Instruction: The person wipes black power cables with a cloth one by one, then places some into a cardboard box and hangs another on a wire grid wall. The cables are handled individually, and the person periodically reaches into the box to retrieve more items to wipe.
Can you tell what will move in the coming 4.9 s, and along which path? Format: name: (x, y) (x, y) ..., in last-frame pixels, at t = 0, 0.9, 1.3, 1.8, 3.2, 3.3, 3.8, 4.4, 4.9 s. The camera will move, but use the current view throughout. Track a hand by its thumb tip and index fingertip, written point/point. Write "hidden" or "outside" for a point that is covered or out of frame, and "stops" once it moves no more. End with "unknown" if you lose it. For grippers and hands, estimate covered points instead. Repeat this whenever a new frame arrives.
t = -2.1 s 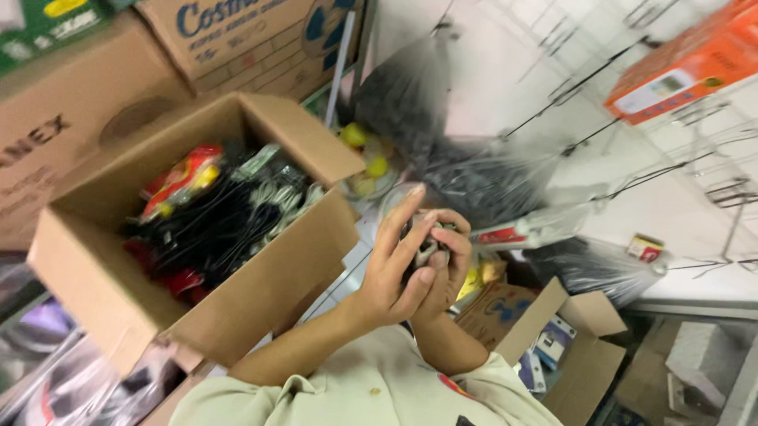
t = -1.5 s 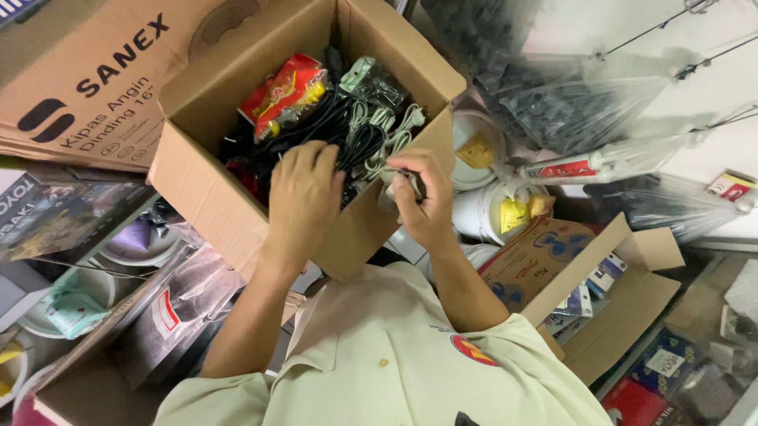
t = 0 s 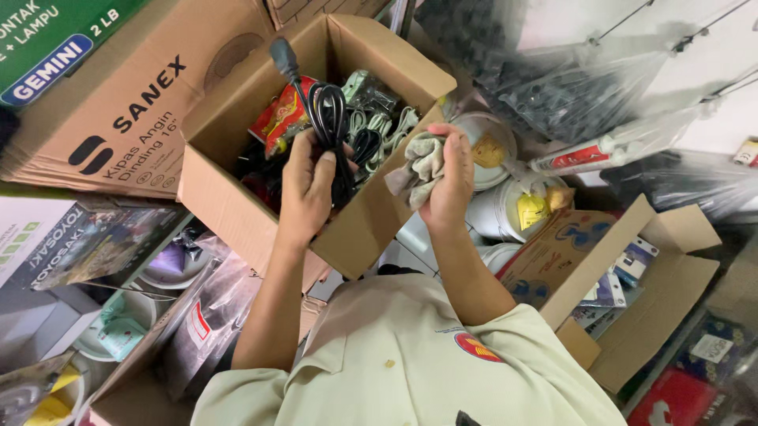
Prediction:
pale grey-green cloth: (418, 168) (584, 172) (674, 159) (654, 152) (621, 163) (664, 153) (676, 149) (648, 154) (680, 155)
bundled black power cable: (328, 128) (543, 193) (583, 178) (604, 178) (585, 161) (591, 157) (605, 174) (559, 130) (584, 150)
left hand: (328, 156)/(331, 136) (547, 214)/(550, 199) (606, 184)/(602, 171) (624, 185)/(628, 167) (589, 176)/(581, 166) (594, 178)/(586, 167) (575, 143)/(589, 141) (570, 141)/(569, 123) (585, 165)/(577, 137)
right hand: (455, 138)/(436, 132) (576, 161)/(566, 155) (724, 132)/(694, 123) (675, 133)/(654, 127) (636, 134)/(619, 141) (701, 129)/(681, 124) (697, 128)/(683, 128) (685, 159)/(682, 136) (707, 162)/(714, 131)

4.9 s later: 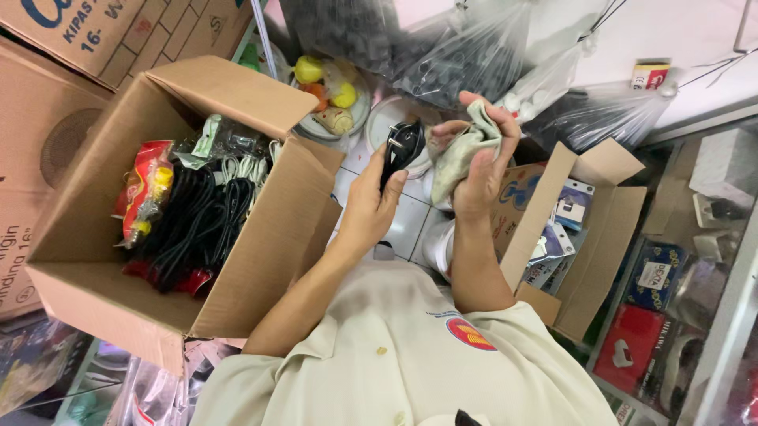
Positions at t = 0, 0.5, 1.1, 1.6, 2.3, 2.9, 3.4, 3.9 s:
pale grey-green cloth: (464, 151) (443, 153) (429, 161) (435, 158) (468, 156) (469, 164) (426, 160) (452, 157)
bundled black power cable: (400, 151) (403, 158) (403, 155) (410, 151) (427, 182) (427, 202) (412, 204) (408, 155)
left hand: (404, 170)/(391, 139) (402, 168)/(397, 152) (393, 163)/(394, 140) (403, 164)/(403, 132) (431, 204)/(421, 172) (430, 204)/(440, 209) (420, 180)/(426, 192) (390, 164)/(421, 163)
right hand: (486, 156)/(490, 113) (436, 144)/(447, 116) (402, 163)/(420, 131) (410, 158)/(428, 129) (484, 134)/(465, 126) (501, 152)/(469, 133) (430, 155)/(429, 125) (449, 157)/(470, 122)

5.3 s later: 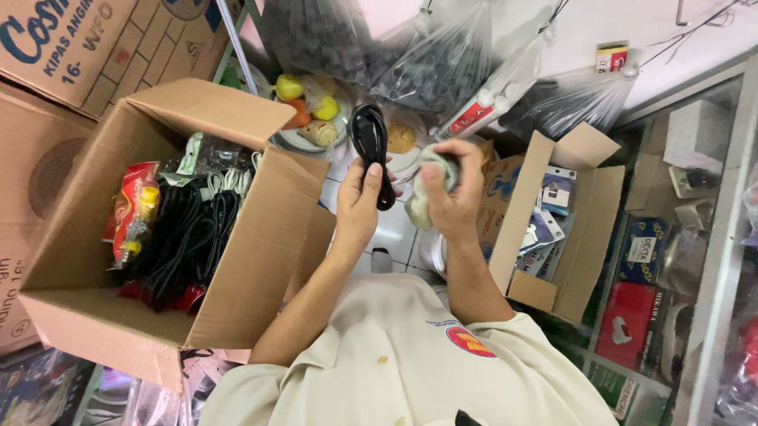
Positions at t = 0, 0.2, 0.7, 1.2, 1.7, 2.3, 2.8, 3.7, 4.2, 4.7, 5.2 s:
pale grey-green cloth: (429, 180) (410, 172) (440, 190) (501, 152) (489, 147) (568, 142) (663, 17) outside outside outside outside
bundled black power cable: (372, 151) (390, 147) (418, 130) (547, 79) (528, 110) (551, 64) outside outside outside outside outside
left hand: (379, 169)/(390, 160) (392, 173)/(398, 166) (422, 154)/(430, 135) (430, 124)/(443, 101) (487, 115)/(492, 97) (579, 29)/(565, 37) outside outside outside outside outside
right hand: (425, 162)/(438, 149) (401, 175)/(413, 160) (419, 186)/(435, 147) (519, 130)/(545, 97) (489, 127)/(497, 106) (541, 134)/(595, 90) (601, 32)/outside outside outside outside outside

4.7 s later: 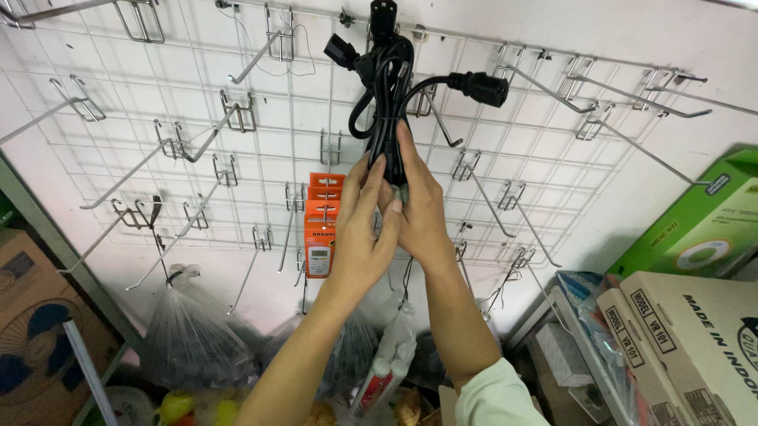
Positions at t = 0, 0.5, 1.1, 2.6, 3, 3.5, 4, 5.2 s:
pale grey-green cloth: (406, 232) (405, 237) outside outside outside outside outside outside
bundled black power cable: (390, 116) (390, 143) (390, 143) hidden hidden hidden hidden hidden
left hand: (393, 203)/(380, 158) (394, 262)/(369, 212) outside/(288, 405) outside outside outside outside unknown
right hand: (378, 181)/(404, 124) (383, 228)/(410, 181) outside/(310, 425) outside outside outside outside outside

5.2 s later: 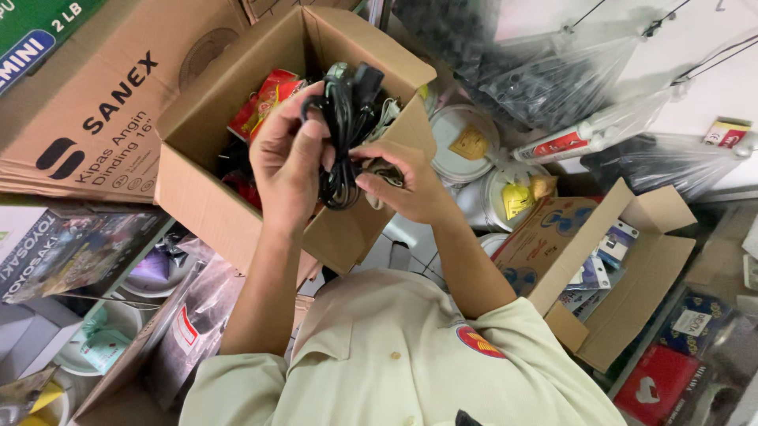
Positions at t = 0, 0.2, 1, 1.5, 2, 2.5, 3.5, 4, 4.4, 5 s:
pale grey-green cloth: (381, 181) (402, 185) (572, 144) (533, 151) (514, 152) (519, 172) (543, 160) (526, 192) (530, 189) (484, 206)
bundled black power cable: (340, 136) (360, 125) (459, 205) (493, 188) (489, 190) (479, 207) (474, 192) (459, 179) (465, 182) (458, 168)
left hand: (314, 122)/(310, 92) (374, 155)/(348, 100) (463, 200)/(479, 196) (482, 207)/(491, 176) (482, 207)/(486, 182) (488, 197)/(495, 208) (472, 189)/(491, 178) (457, 168)/(470, 165) (462, 171)/(474, 164) (454, 161)/(465, 158)
right hand: (360, 178)/(352, 156) (383, 183)/(380, 169) (581, 137)/(574, 120) (539, 132)/(536, 128) (521, 142)/(519, 132) (520, 171)/(517, 152) (531, 160)/(544, 152) (510, 189)/(516, 180) (512, 183)/(521, 175) (477, 210)/(483, 197)

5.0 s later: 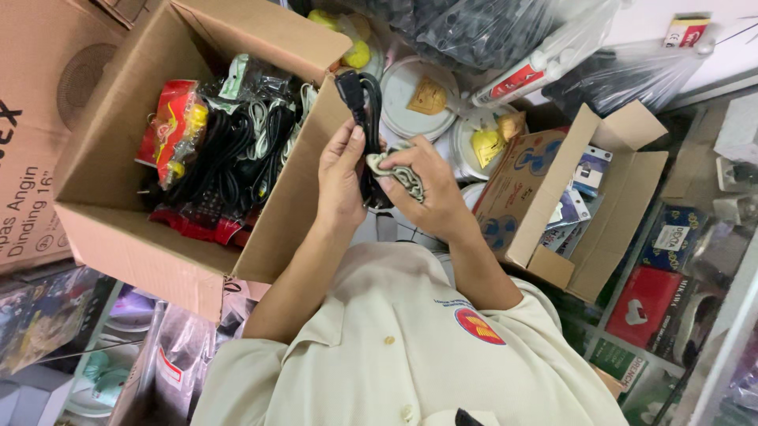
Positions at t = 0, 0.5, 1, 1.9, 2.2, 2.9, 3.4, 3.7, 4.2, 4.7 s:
pale grey-green cloth: (398, 175) (401, 179) (404, 171) (415, 185) (399, 160) (444, 157) (414, 159) (418, 176) (423, 195) (414, 172)
bundled black power cable: (367, 136) (351, 133) (350, 127) (338, 109) (338, 106) (360, 126) (382, 142) (392, 132) (427, 142) (393, 127)
left hand: (359, 130)/(372, 122) (343, 123)/(370, 101) (349, 123)/(358, 100) (339, 110)/(342, 104) (359, 115)/(356, 94) (339, 128)/(367, 113) (373, 143)/(387, 124) (388, 153)/(393, 129) (419, 171)/(409, 144) (389, 151)/(390, 146)
right hand: (392, 181)/(395, 166) (393, 193)/(391, 173) (383, 209)/(393, 162) (396, 199)/(396, 176) (388, 182)/(395, 161) (423, 155)/(428, 150) (396, 163)/(401, 146) (401, 161)/(406, 154) (425, 156)/(411, 149) (402, 171)/(405, 152)

